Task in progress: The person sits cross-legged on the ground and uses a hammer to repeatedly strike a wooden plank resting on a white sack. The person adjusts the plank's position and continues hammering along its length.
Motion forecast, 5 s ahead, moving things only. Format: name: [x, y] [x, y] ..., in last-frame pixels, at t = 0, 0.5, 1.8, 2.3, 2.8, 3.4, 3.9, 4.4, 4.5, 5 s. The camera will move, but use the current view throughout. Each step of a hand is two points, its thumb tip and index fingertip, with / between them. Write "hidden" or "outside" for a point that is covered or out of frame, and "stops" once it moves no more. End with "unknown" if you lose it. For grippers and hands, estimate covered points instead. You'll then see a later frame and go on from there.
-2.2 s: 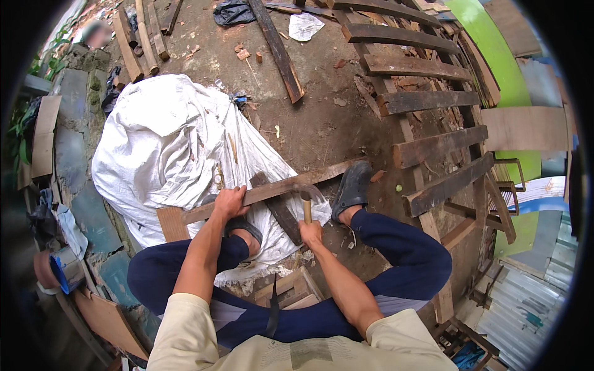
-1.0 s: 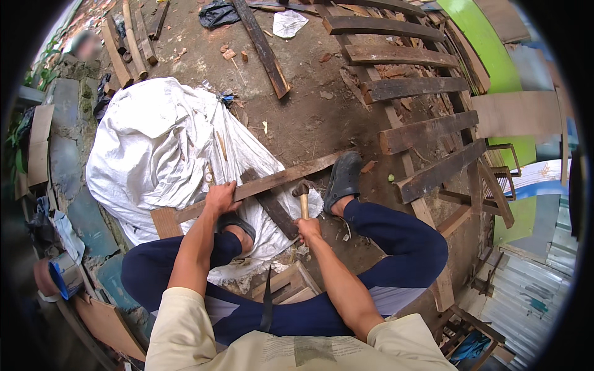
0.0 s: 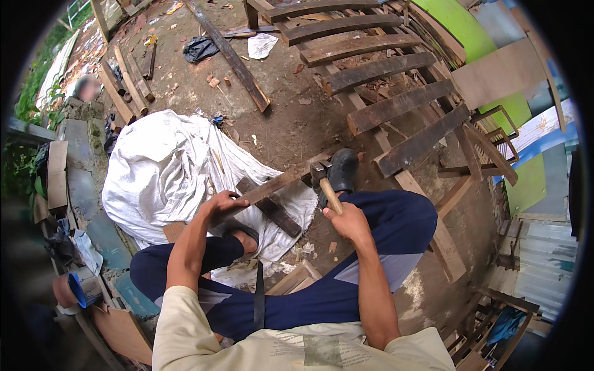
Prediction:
wooden-handled claw hammer: [327, 188] [308, 175] [320, 182] [316, 182] [302, 184] [297, 176] [301, 185] [278, 171] [274, 172] [283, 176]
long brown wooden plank: [262, 191] [244, 172] [257, 180] [250, 178] stops
short dark wooden block: [268, 207] [268, 207] [268, 207] [273, 216] [261, 224] [206, 182] [258, 177] [257, 171] stops
left hand: [248, 205]/[238, 201] [219, 188]/[212, 168] [232, 192]/[236, 178] [280, 209]/[256, 223] [263, 225]/[250, 232] [221, 195]/[198, 187] [263, 187]/[252, 180] [270, 184]/[255, 187] [268, 185]/[252, 189] [270, 187]/[253, 194]
right hand: [327, 209]/[337, 214] [304, 196]/[316, 200] [315, 203]/[324, 206] [311, 203]/[321, 209] [300, 202]/[311, 208] [290, 193]/[299, 203] [297, 201]/[304, 209] [284, 187]/[287, 184] [283, 184]/[293, 177] [290, 182]/[297, 178]

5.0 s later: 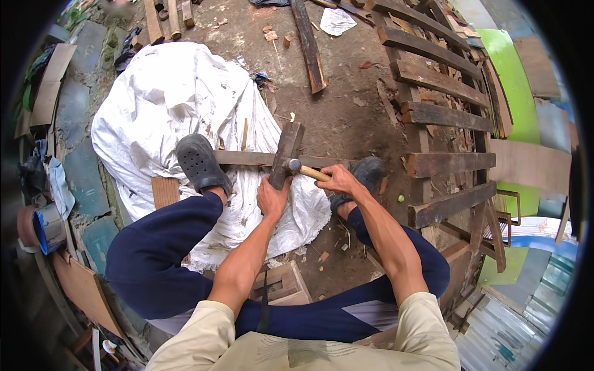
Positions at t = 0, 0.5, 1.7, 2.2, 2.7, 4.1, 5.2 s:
wooden-handled claw hammer: [311, 173] [313, 163] [309, 167] [305, 166] [310, 168] [295, 172] [298, 172]
left hand: [292, 179]/[269, 177] [295, 183]/[269, 179] [296, 197]/[273, 190] [289, 198]/[267, 189] [294, 200]/[270, 189] [292, 197]/[266, 184] [315, 177]/[309, 174]
right hand: [318, 183]/[324, 181] [322, 175]/[326, 170] [311, 168]/[336, 177] [308, 168]/[333, 176] [315, 170]/[335, 176] [295, 176]/[313, 182] [362, 151]/[345, 152]

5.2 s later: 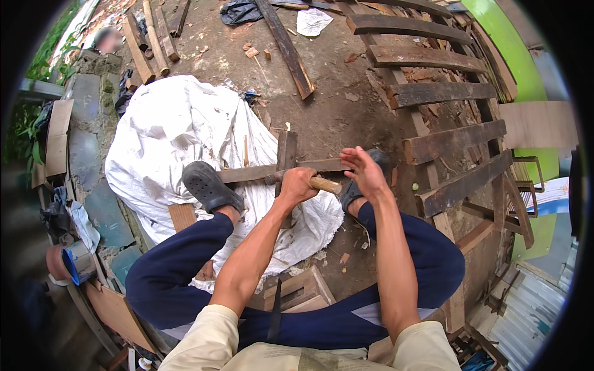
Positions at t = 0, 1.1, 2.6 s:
wooden-handled claw hammer: [302, 180] [290, 180] [226, 171]
left hand: [319, 182]/[313, 180] [305, 188]/[298, 183] [223, 152]/[219, 166]
right hand: [359, 148]/[344, 152] [329, 146]/[333, 133] [300, 180]/[303, 162]

